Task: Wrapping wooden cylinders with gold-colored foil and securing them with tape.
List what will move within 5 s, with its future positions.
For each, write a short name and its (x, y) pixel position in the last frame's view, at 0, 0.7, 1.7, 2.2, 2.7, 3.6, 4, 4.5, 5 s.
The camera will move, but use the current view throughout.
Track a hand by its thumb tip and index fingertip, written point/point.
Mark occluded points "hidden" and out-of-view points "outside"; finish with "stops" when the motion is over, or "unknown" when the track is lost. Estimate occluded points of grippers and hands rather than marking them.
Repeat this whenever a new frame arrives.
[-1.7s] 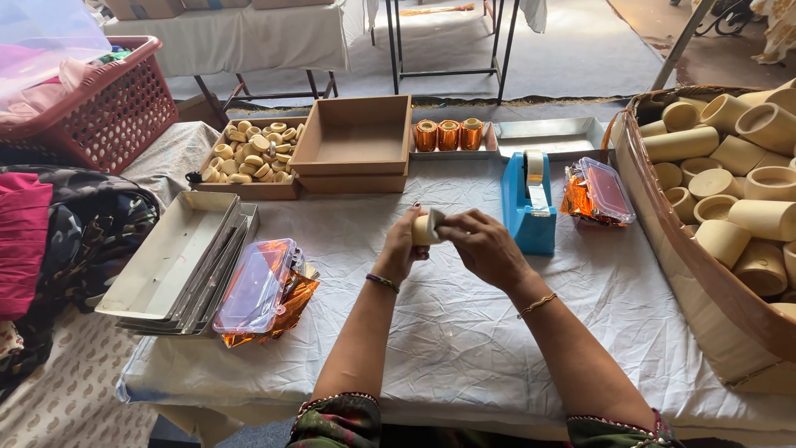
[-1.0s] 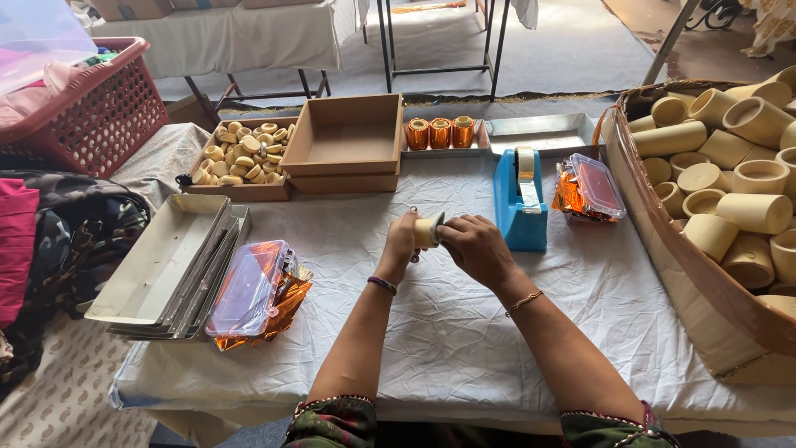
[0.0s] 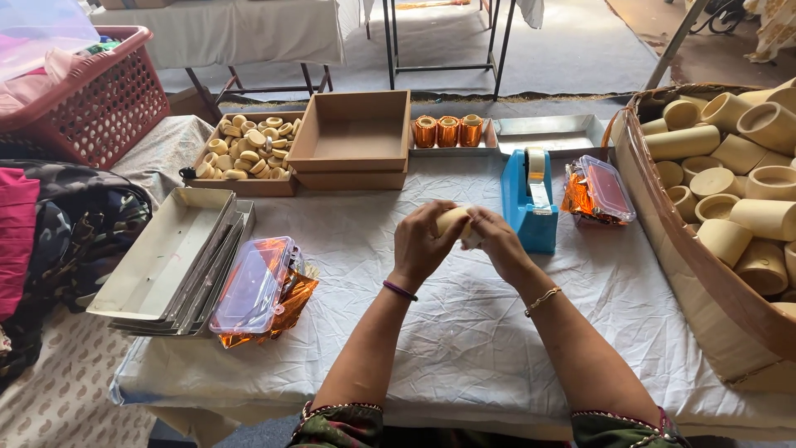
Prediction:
small wooden cylinder: (453, 223) (434, 222) (452, 228) (453, 221) (451, 225) (453, 216) (462, 220) (435, 212) (431, 242)
white wiping cloth: (470, 233) (443, 215) (453, 219) (465, 218) (456, 217) (460, 213) (478, 230) (466, 224) (440, 239)
left hand: (467, 217)/(454, 207) (425, 201)/(434, 211) (446, 218)/(450, 215) (442, 220)/(448, 217) (442, 219)/(448, 215) (444, 217)/(448, 215) (465, 228)/(461, 221) (438, 210)/(424, 189) (425, 212)/(438, 222)
right hand: (471, 213)/(457, 216) (447, 230)/(441, 208) (436, 243)/(449, 199) (445, 235)/(450, 197) (447, 234)/(452, 192) (448, 228)/(449, 194) (480, 202)/(456, 208) (476, 206)/(462, 218) (425, 262)/(431, 220)

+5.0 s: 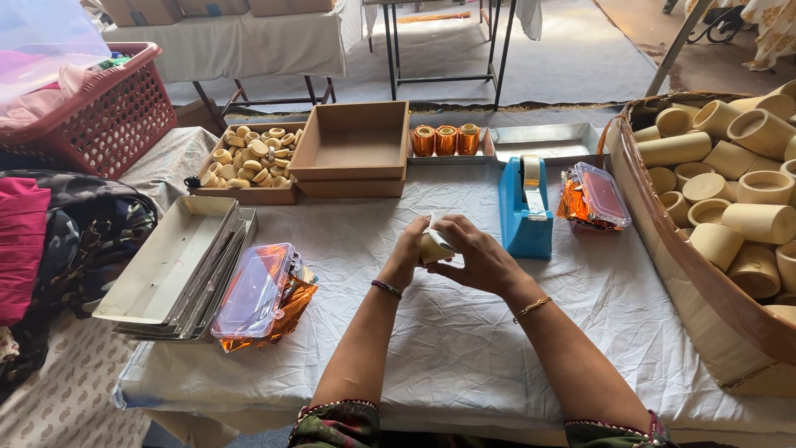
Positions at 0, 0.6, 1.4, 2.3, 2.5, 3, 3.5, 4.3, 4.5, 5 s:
small wooden cylinder: (432, 245) (436, 234) (431, 231) (427, 235) (433, 237) hidden hidden (436, 234) (427, 236) (435, 227)
white wiping cloth: (440, 241) (443, 236) (446, 231) (436, 233) (439, 239) (437, 239) (435, 239) (450, 234) (436, 235) (451, 224)
left hand: (426, 215)/(438, 225) (419, 213)/(436, 213) (412, 212)/(428, 196) (413, 212)/(433, 209) (416, 210)/(429, 196) (417, 214)/(431, 206) (415, 212)/(432, 208) (416, 214)/(428, 201) stops
right hand: (426, 264)/(431, 223) (429, 253)/(433, 216) (436, 246)/(431, 220) (436, 262)/(422, 233) (432, 251)/(427, 223) (433, 260)/(435, 212) (430, 260)/(425, 217) (435, 245)/(432, 221) (428, 255)/(426, 216) (440, 230)/(432, 223)

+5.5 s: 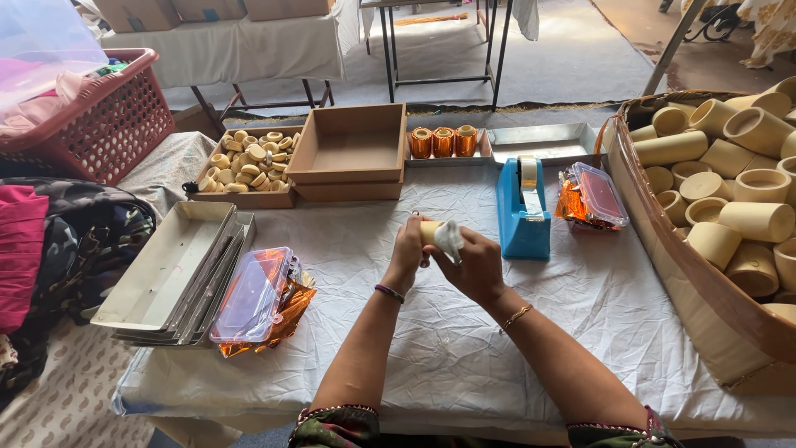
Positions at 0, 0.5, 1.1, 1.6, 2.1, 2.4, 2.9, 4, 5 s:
small wooden cylinder: (430, 233) (436, 224) (441, 225) (448, 225) (448, 223) (434, 233) (432, 231) (444, 224) (434, 230)
white wiping cloth: (449, 239) (463, 229) (470, 222) (476, 220) (480, 220) (453, 239) (453, 236) (474, 223) (455, 236)
left hand: (415, 215)/(432, 226) (420, 213)/(425, 208) (426, 210)/(432, 209) (441, 216)/(441, 209) (450, 219)/(445, 208) (418, 207)/(437, 236) (413, 209)/(432, 221) (447, 218)/(438, 208) (420, 206)/(436, 220)
right hand: (425, 245)/(442, 234) (438, 234)/(444, 236) (445, 226)/(447, 229) (456, 224)/(456, 226) (457, 224)/(457, 226) (438, 251)/(449, 241) (434, 248)/(450, 243) (454, 223)/(452, 229) (435, 248)/(447, 242)

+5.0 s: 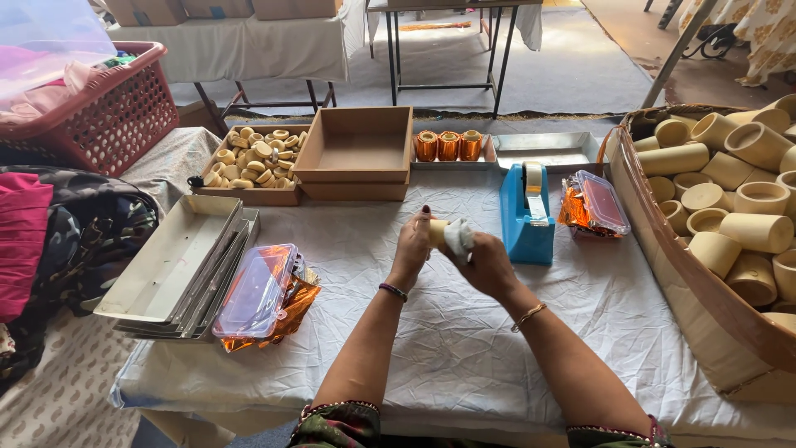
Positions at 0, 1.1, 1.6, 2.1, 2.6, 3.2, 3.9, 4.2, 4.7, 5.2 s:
small wooden cylinder: (438, 233) (462, 237) (444, 225) (452, 217) (465, 231) (485, 230) (451, 232) (451, 238) stops
white wiping cloth: (459, 239) (513, 202) (445, 227) (447, 230) (505, 216) (510, 211) (540, 216) (605, 238) (616, 280) (616, 280)
small clear plastic box: (601, 203) (601, 203) (601, 203) (601, 203) (601, 203) (601, 203) (601, 203) (601, 203) (603, 196) (615, 178)
left hand: (425, 208)/(439, 223) (473, 244)/(468, 220) (433, 214)/(443, 217) (453, 219)/(453, 218) (472, 235)/(474, 229) (487, 255)/(497, 241) (459, 241)/(457, 236) (451, 230)/(446, 226) stops
right hand: (439, 250)/(451, 245) (492, 212)/(489, 211) (451, 241)/(450, 205) (461, 234)/(462, 200) (481, 211)/(473, 212) (494, 208)/(478, 228) (519, 197)/(532, 202) (597, 218)/(611, 216) (613, 208)/(614, 198) (603, 199)/(606, 180)

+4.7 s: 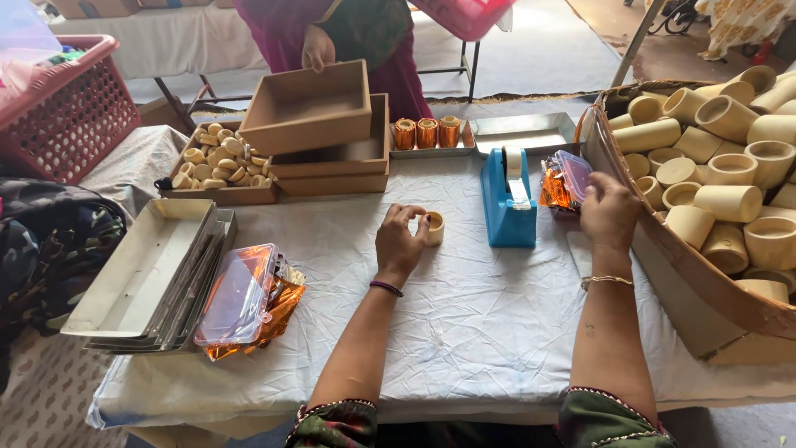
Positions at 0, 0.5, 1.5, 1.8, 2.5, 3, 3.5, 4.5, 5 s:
small clear plastic box: (576, 175) (586, 157) (596, 159) (578, 178) stops
gold and silver foil sheet: hidden hidden (568, 184) (520, 165) (423, 219) (385, 235) (398, 241) (418, 216) (416, 218)
left hand: (427, 216)/(423, 214) (430, 219)/(427, 217) (430, 217)/(425, 209) (432, 210)/(424, 197) (403, 205)/(402, 204) (373, 221)/(374, 207) (393, 230)/(389, 222) (412, 273)/(405, 201) (420, 277)/(421, 259)
right hand: (586, 187)/(587, 177) (577, 179)/(579, 159) (600, 164)/(601, 162) (554, 160)/(544, 159) (445, 215)/(441, 210) (424, 242)/(426, 192) (432, 231)/(441, 227) (429, 247)/(430, 223) (430, 240)/(430, 219)

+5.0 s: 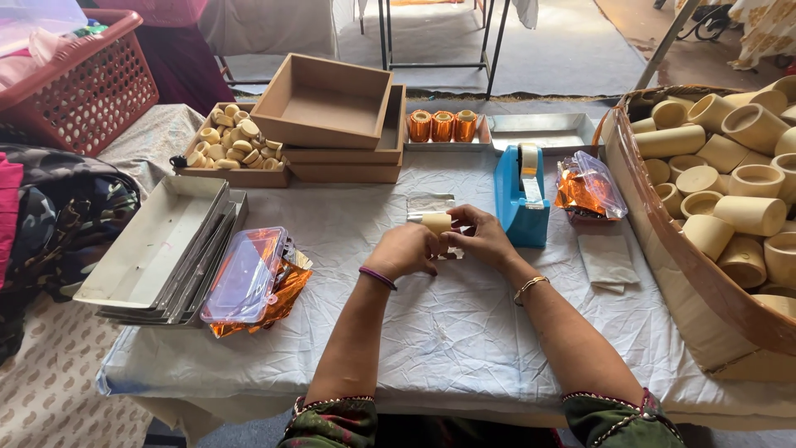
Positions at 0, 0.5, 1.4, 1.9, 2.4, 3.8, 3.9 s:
gold and silver foil sheet: (432, 214) (430, 214) (433, 215) (439, 233) (441, 240) (435, 244) (435, 245)
left hand: (432, 274)/(433, 256) (433, 260)/(435, 256) (432, 249)/(432, 247) (429, 238)/(428, 237) (425, 238)/(428, 235) (434, 229)/(439, 224) (435, 232)/(440, 225)
right hand: (444, 237)/(445, 216) (446, 237)/(446, 214) (448, 234)/(448, 212) (448, 233)/(448, 216) (446, 257)/(441, 224) (445, 244)/(449, 229) (445, 250)/(448, 229)

